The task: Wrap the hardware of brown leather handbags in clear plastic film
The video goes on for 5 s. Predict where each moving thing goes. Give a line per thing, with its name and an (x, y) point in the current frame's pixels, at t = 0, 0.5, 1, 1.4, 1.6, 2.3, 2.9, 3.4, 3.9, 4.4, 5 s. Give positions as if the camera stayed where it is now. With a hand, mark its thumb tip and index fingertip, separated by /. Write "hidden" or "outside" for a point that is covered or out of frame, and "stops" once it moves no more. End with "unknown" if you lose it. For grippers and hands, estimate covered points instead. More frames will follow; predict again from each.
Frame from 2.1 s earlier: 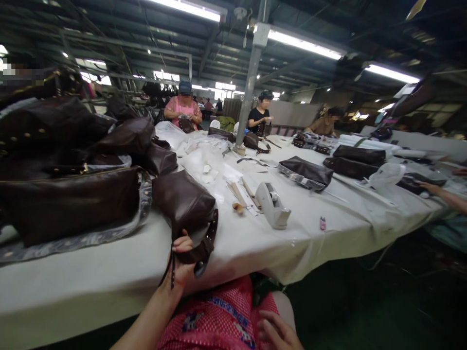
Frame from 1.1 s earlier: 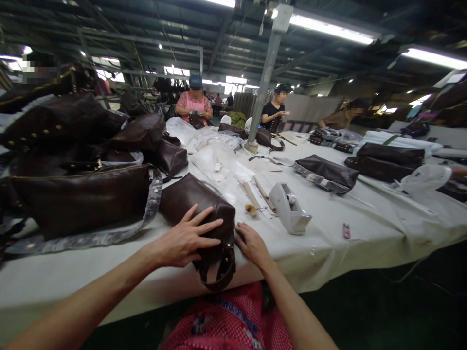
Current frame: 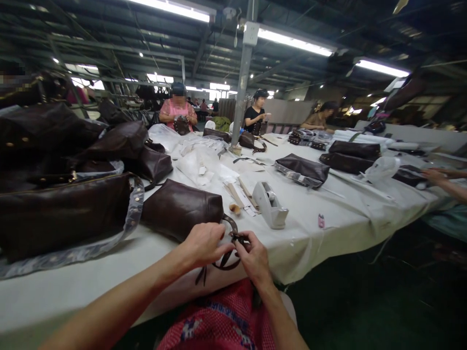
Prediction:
small clear plastic sleeve: hidden hidden hidden hidden hidden hidden hidden (205, 283) (193, 299) (182, 309) (178, 316)
left hand: (235, 244)/(225, 243) (220, 248)/(217, 253) (225, 237)/(234, 241) (227, 220)/(228, 226) (226, 208)/(230, 209) (198, 255)/(200, 259) (211, 261)/(209, 255) (198, 276)/(202, 267) (196, 271)/(197, 277) (197, 278)/(197, 285) (193, 289)/(193, 291)
right hand: (235, 242)/(237, 238) (239, 245)/(234, 238) (233, 246)/(230, 242) (237, 271)/(236, 272) (242, 291)/(235, 294) (232, 267)/(228, 270) (228, 233)/(224, 234) (210, 318)/(202, 295) (212, 283)/(207, 280) (199, 260)/(200, 271) (201, 266)/(204, 273)

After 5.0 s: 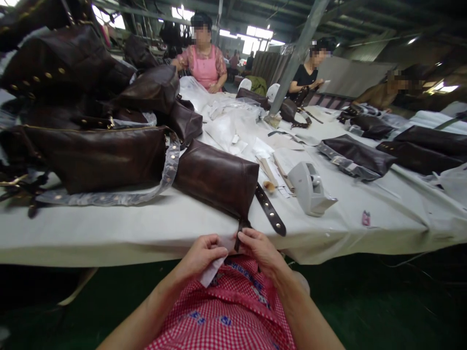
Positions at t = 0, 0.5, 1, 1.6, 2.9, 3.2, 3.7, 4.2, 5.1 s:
small clear plastic sleeve: (212, 270) (224, 260) (219, 262) (221, 266) (221, 267) (221, 268) (223, 268) (226, 257) (235, 231)
left hand: (227, 252)/(225, 253) (229, 255)/(226, 263) (228, 256)/(219, 259) (231, 257)/(223, 263) (233, 256)/(223, 259) (233, 253)/(225, 257) (234, 250)/(230, 256) (238, 242)/(232, 244) (240, 221)/(238, 225)
right hand: (238, 235)/(238, 240) (235, 235)/(237, 239) (240, 235)/(238, 236) (239, 235)/(238, 235) (239, 233)/(240, 234) (238, 234)/(239, 234) (239, 236)/(239, 236) (241, 236)/(237, 242) (255, 229)/(250, 219)

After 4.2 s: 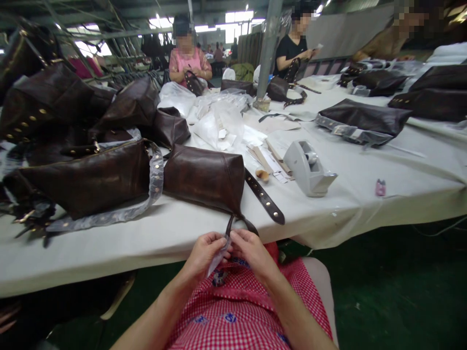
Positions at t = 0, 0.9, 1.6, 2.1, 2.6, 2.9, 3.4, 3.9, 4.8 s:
small clear plastic sleeve: (218, 257) (227, 229) (221, 232) (223, 228) (223, 231) (228, 229) (230, 232) (232, 232) (230, 225)
left hand: (229, 240)/(226, 242) (231, 218)/(230, 222) (234, 222)/(230, 224) (235, 217)/(227, 221) (234, 214)/(229, 219) (230, 216)/(229, 222) (228, 216)/(229, 220) (232, 218)/(234, 224) (232, 219)/(225, 223)
right hand: (230, 233)/(229, 240) (247, 223)/(241, 213) (245, 226)/(230, 215) (249, 224)/(242, 220) (248, 225)/(246, 226) (232, 210)/(225, 211) (228, 212)/(230, 213) (235, 209)/(235, 213) (238, 210)/(235, 213)

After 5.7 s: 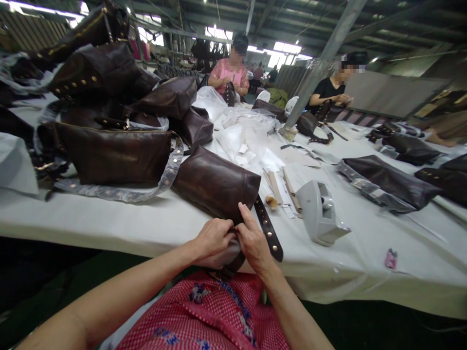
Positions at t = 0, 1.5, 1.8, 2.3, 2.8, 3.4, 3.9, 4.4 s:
brown leather handbag: (217, 185) (218, 185) (217, 185) (211, 184) (211, 181) (208, 182) (215, 186) (216, 187)
piece of clear tape: hidden hidden hidden hidden (335, 215) (335, 255) (236, 239) (231, 237)
left hand: (234, 233)/(232, 237) (235, 234)/(232, 242) (238, 230)/(230, 237) (231, 231)/(229, 239) (230, 232)/(228, 240) (229, 233)/(227, 240) (229, 239)/(225, 245) (225, 242)/(223, 250)
right hand: (241, 229)/(234, 234) (242, 231)/(235, 234) (240, 234)/(236, 238) (314, 214)/(306, 208) (333, 207)/(338, 214) (338, 241)/(343, 249) (236, 236)/(241, 226) (237, 239)/(239, 235)

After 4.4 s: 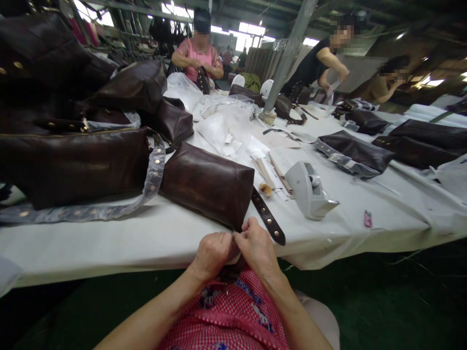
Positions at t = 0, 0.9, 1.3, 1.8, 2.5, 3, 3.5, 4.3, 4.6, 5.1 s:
small clear plastic sleeve: (233, 248) (231, 247) (230, 247) (230, 247) (228, 240) (226, 238) (221, 239) (227, 242) (217, 256) (230, 240)
left hand: (228, 241)/(228, 248) (229, 235)/(230, 241) (229, 234)/(230, 238) (229, 233)/(228, 238) (231, 232)/(226, 235) (231, 231)/(220, 233) (229, 234)/(225, 239) (232, 241)/(228, 233) (234, 242)/(229, 238) (229, 242)/(237, 237)
right hand: (240, 235)/(242, 231) (242, 238)/(242, 232) (243, 235)/(243, 230) (240, 235)/(235, 234) (234, 229)/(233, 230) (232, 232)/(230, 230) (231, 231)/(229, 232) (239, 236)/(235, 233) (237, 236)/(232, 238) (237, 234)/(234, 231)

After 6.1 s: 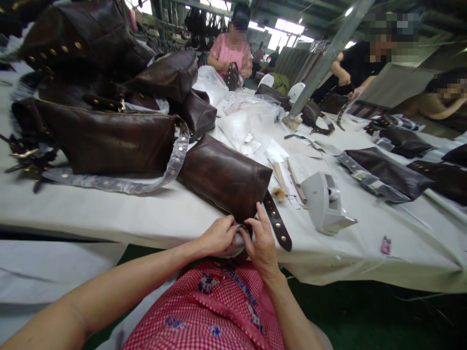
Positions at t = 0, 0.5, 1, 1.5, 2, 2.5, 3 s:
small clear plastic sleeve: (238, 239) (238, 239) (238, 240) (240, 236) (239, 236) (226, 239) (234, 254)
left hand: (237, 226)/(236, 233) (238, 228)/(238, 232) (236, 232)/(236, 232) (241, 230)/(239, 229) (238, 232)/(237, 230) (241, 231)/(237, 232) (205, 276)/(205, 281)
right hand: (244, 228)/(243, 222) (245, 229)/(239, 223) (246, 228)/(240, 228) (247, 231)/(240, 217) (245, 229)/(237, 221) (247, 229)/(238, 216) (258, 242)/(260, 228)

